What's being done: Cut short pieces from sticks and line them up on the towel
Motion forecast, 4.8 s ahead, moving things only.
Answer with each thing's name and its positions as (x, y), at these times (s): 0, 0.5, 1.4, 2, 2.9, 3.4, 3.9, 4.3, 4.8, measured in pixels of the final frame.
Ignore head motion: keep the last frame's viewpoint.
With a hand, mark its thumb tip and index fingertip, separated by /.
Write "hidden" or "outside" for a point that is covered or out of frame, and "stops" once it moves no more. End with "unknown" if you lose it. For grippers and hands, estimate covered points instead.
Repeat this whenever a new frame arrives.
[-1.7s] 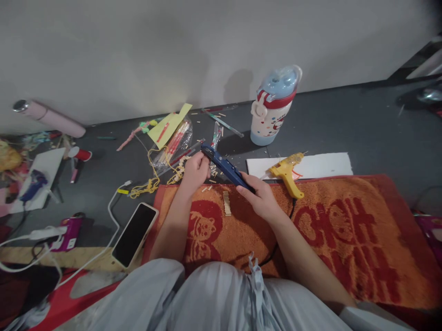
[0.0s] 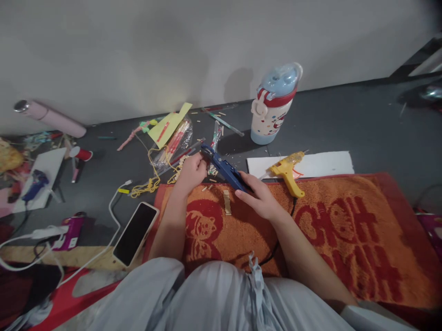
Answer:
blue cutting pliers: (224, 169) (225, 169) (232, 160) (229, 169) (227, 174) (226, 172) (226, 171) (224, 165) (228, 162)
small wooden stick: (203, 157) (204, 157) (207, 153) (209, 149) (208, 150) (209, 150) stops
left hand: (205, 163)/(207, 166) (206, 162)/(207, 167) (231, 159)/(230, 168) (209, 153)/(208, 147) (206, 152)/(206, 150) (208, 152)/(209, 151) (209, 153)/(211, 152) (205, 156)/(208, 156) (216, 155)/(217, 149)
right hand: (236, 192)/(233, 173) (236, 189)/(233, 173) (240, 182)/(239, 167) (240, 186)/(232, 180) (243, 192)/(228, 196) (240, 191)/(229, 195) (238, 188)/(231, 192) (234, 188)/(231, 174) (237, 185)/(238, 167)

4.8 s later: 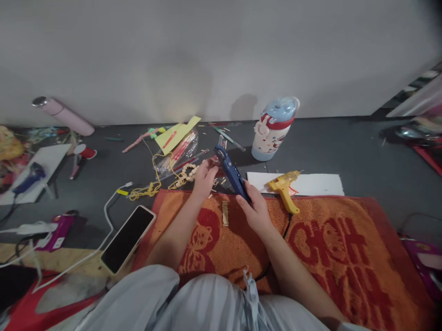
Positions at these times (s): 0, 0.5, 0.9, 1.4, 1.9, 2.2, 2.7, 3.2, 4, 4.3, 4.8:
left hand: (221, 165)/(222, 161) (242, 184)/(241, 174) (241, 183)/(240, 174) (241, 182)/(240, 174) (241, 182)/(238, 173) (241, 183)/(236, 172) (218, 161)/(218, 156) (209, 166)/(215, 164) (206, 166)/(211, 170) stops
right hand: (238, 196)/(239, 179) (239, 194)/(240, 177) (240, 194)/(240, 177) (240, 194)/(239, 178) (237, 195)/(238, 179) (238, 195)/(236, 180) (240, 196)/(238, 183) (235, 201)/(236, 183) stops

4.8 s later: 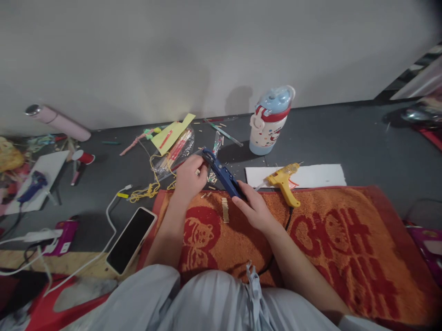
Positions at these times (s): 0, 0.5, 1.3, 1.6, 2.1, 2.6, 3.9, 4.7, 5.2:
right hand: (233, 198)/(232, 183) (235, 195)/(233, 183) (237, 191)/(232, 186) (238, 189)/(231, 189) (232, 198)/(232, 182) stops

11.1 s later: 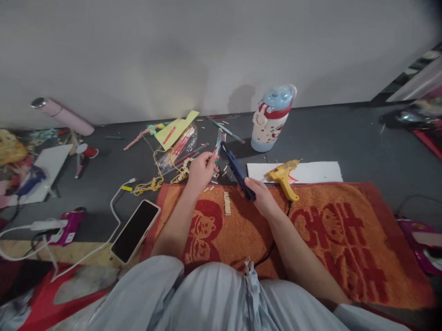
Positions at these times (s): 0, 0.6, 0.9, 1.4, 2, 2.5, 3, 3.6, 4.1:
blue cutting pliers: (238, 171) (235, 173) (230, 175) (229, 176) (228, 175) (235, 171) (236, 168) stops
small wooden stick: (215, 153) (214, 154) (214, 155) (212, 157) (212, 157) (218, 153) (225, 186) (229, 217) (230, 217)
left hand: (216, 157)/(218, 160) (214, 158)/(214, 158) (213, 158)/(214, 159) (212, 160)/(212, 162) (213, 160)/(213, 163) (217, 155)/(217, 153) (224, 188)/(224, 188) (228, 223)/(226, 213) (227, 220)/(226, 218)
right hand: (244, 179)/(240, 190) (247, 180)/(238, 187) (243, 185)/(235, 196) (238, 187)/(237, 196) (237, 187)/(238, 194) (246, 180)/(241, 188) (246, 176)/(238, 182) stops

